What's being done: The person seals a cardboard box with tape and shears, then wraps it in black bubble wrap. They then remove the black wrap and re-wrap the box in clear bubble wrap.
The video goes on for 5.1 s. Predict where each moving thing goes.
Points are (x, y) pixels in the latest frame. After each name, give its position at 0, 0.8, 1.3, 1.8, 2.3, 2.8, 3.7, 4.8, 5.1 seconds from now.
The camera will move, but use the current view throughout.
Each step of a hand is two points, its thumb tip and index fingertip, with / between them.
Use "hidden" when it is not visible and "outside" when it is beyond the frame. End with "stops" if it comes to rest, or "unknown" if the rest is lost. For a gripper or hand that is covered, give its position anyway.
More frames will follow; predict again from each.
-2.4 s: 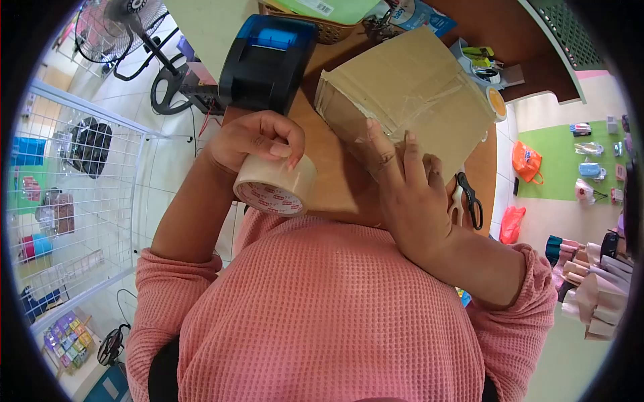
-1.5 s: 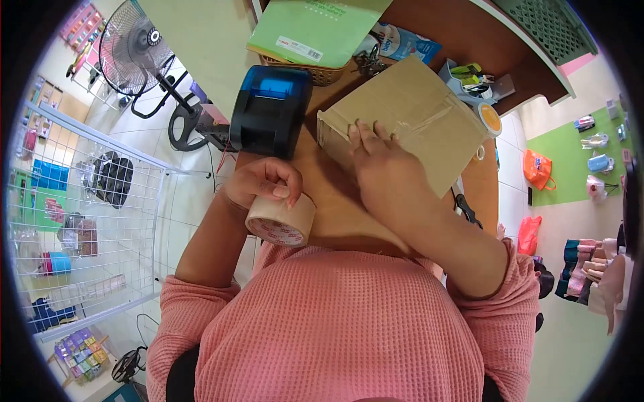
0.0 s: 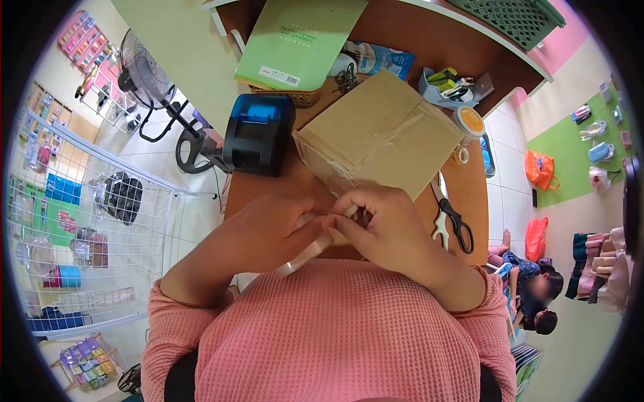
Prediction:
brown cardboard box: (378, 135) (378, 135) (376, 143) (378, 152) (381, 160) stops
roll of clear packing tape: (307, 241) (301, 228) (301, 218) (333, 235) (333, 239) (332, 227) (342, 209) stops
left hand: (327, 224)/(319, 220) (318, 239)/(298, 212) (317, 257)/(311, 216) (334, 289)/(347, 237) (353, 285)/(352, 247) (353, 271)/(339, 247) (358, 246)/(352, 229) (358, 245)/(359, 228) (359, 244)/(360, 227)
right hand: (339, 222)/(342, 216) (343, 213)/(346, 208) (360, 225)/(360, 218) (381, 253)/(398, 245) (398, 257)/(415, 257) (407, 256)/(416, 257) (403, 239)/(425, 232) (403, 232)/(415, 217) (405, 234)/(414, 217)

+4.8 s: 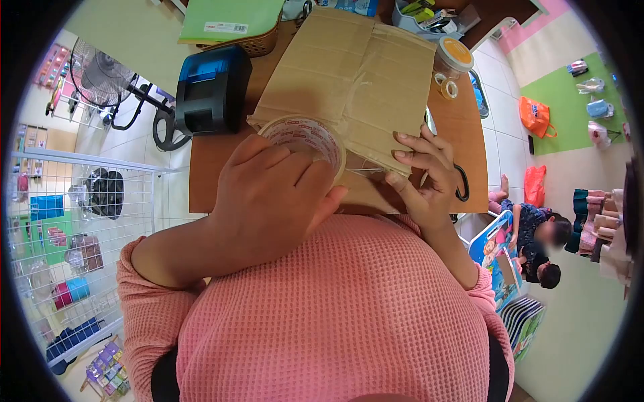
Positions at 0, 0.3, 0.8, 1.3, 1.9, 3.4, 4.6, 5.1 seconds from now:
roll of clear packing tape: (301, 157) (300, 156) (286, 164) (300, 179) (291, 175) (227, 131) (233, 125) (233, 124)
left hand: (326, 197)/(321, 175) (326, 195)/(321, 173) (319, 202)/(303, 176) (300, 233)/(279, 211) (294, 226)/(275, 195) (265, 155)/(243, 138) (261, 148)/(250, 109) (265, 153)/(258, 115)
right hand: (385, 177)/(397, 158) (387, 178)/(396, 158) (386, 177)/(397, 159) (398, 170)/(405, 156) (411, 167)/(416, 154) (415, 164)/(421, 154) (433, 161)/(433, 154) (426, 165)/(426, 150)

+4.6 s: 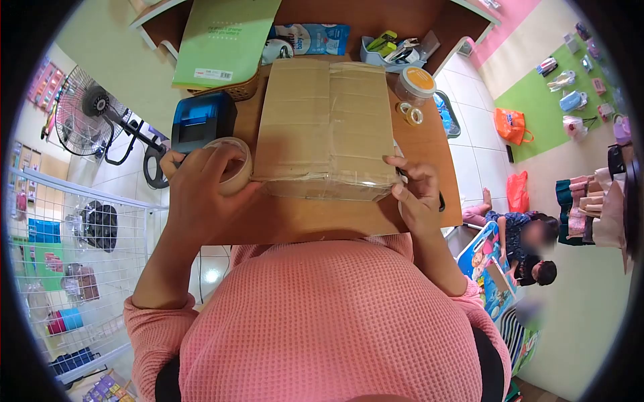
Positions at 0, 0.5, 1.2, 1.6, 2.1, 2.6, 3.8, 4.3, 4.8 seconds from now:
roll of clear packing tape: (223, 166) (224, 165) (222, 173) (222, 173) (223, 173) (224, 175) (216, 180) (200, 189) (222, 204)
left hand: (247, 185)/(237, 152) (252, 190)/(244, 157) (296, 197)/(308, 178) (292, 197)/(306, 174) (261, 200)/(249, 156) (234, 192)/(227, 164) (229, 199)/(220, 165) (226, 199)/(225, 171) (240, 203)/(237, 181)
right hand: (398, 184)/(397, 178) (392, 188)/(390, 175) (349, 186)/(353, 176) (340, 188)/(331, 175) (314, 179)/(317, 163) (262, 190)/(261, 173) (267, 183)/(263, 174) (268, 191)/(268, 180) (385, 174)/(407, 154)

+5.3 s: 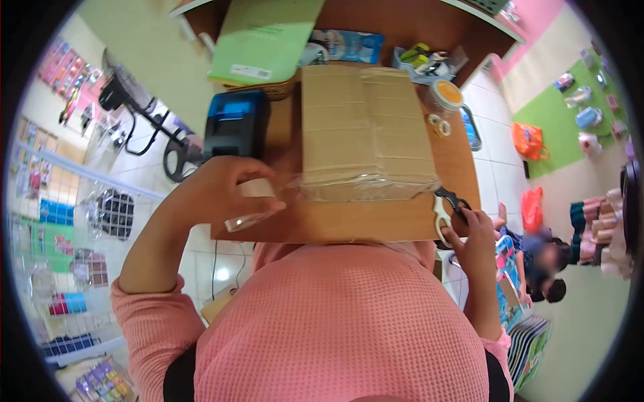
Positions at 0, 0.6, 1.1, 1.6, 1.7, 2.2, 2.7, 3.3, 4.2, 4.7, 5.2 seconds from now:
roll of clear packing tape: (252, 201) (258, 202) (260, 202) (283, 221) (282, 222) (279, 228) (278, 231) (282, 230) stops
black and white handled shears: (446, 204) (508, 197) (477, 152) (480, 135) (482, 137) (426, 249) (367, 249) (361, 241) (360, 236) stops
left hand: (275, 205)/(265, 181) (263, 234)/(273, 187) (264, 232)/(278, 187) (294, 253)/(300, 204) (299, 254)/(301, 213) (302, 218)/(301, 214) (300, 212)/(302, 214) (299, 213)/(302, 214) (302, 213)/(305, 213) (305, 203)/(308, 209) (304, 205)/(308, 210)
right hand: (447, 230)/(464, 211) (505, 223)/(490, 208) (420, 164)/(439, 145) (429, 154)/(443, 132) (431, 155)/(446, 132) (462, 286)/(416, 253) (399, 285)/(367, 252) (386, 290)/(358, 249) (368, 277)/(359, 253) (375, 269)/(356, 252) (377, 270)/(354, 252)

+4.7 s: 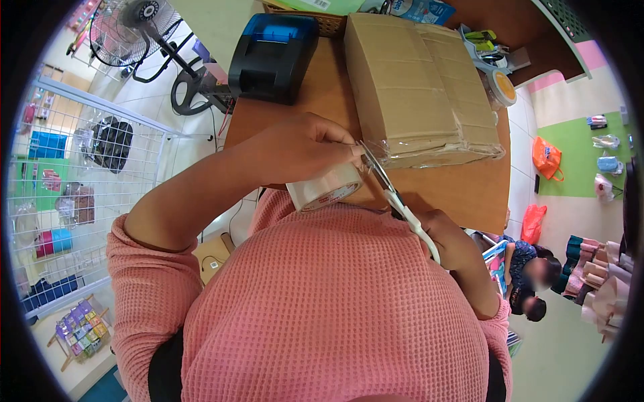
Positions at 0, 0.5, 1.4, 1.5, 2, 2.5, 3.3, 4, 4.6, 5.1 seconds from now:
roll of clear packing tape: (323, 182) (322, 181) (280, 165) (276, 168) (282, 169) (284, 158) (302, 146) (265, 176) (264, 180) (262, 182)
black and white handled shears: (396, 202) (395, 201) (511, 212) (500, 207) (483, 186) (488, 180) stops
left hand: (352, 154)/(349, 161) (352, 155)/(351, 163) (284, 120)/(293, 136) (275, 120)/(282, 136) (277, 123)/(284, 138) (273, 113)/(275, 127) (279, 93)/(281, 119) (236, 137)/(248, 158) (245, 145)/(256, 166) (243, 149)/(255, 168)
right hand: (408, 245)/(390, 222) (408, 246)/(387, 221) (502, 232)/(515, 209) (495, 233)/(510, 213) (493, 198)/(497, 199) (496, 161)/(498, 152) (488, 159)/(490, 154) (376, 167)/(376, 151) (375, 147)/(375, 100) (374, 151)/(381, 105)

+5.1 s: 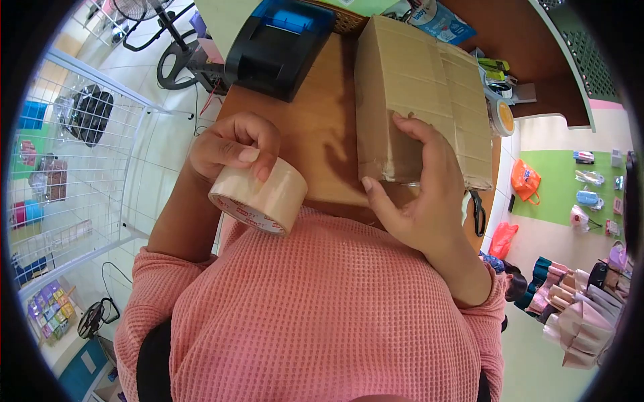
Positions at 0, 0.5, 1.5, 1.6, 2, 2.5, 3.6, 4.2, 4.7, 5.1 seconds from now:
brown cardboard box: (421, 106) (421, 106) (421, 106) (421, 106) (422, 113) (397, 119) (393, 123) stops
roll of clear packing tape: (259, 195) (260, 194) (259, 192) (254, 189) (308, 182) (304, 149) (251, 134) (449, 162) (507, 136) (522, 130)
left hand: (241, 155)/(251, 176) (245, 155)/(256, 177) (238, 154)/(246, 171) (234, 151)/(241, 168) (282, 124)/(290, 151) (312, 92)/(306, 113) (224, 70)/(231, 95) (475, 113)/(469, 118) (535, 132)/(525, 115) (536, 126)/(535, 116)
right hand: (380, 174)/(399, 130) (385, 179)/(391, 160) (405, 147)/(398, 121) (465, 160)/(466, 128) (432, 191)/(457, 143) (451, 128)/(457, 86) (473, 125)/(482, 130) (492, 175)/(513, 118) (533, 136)/(531, 131) (545, 131)/(548, 131)

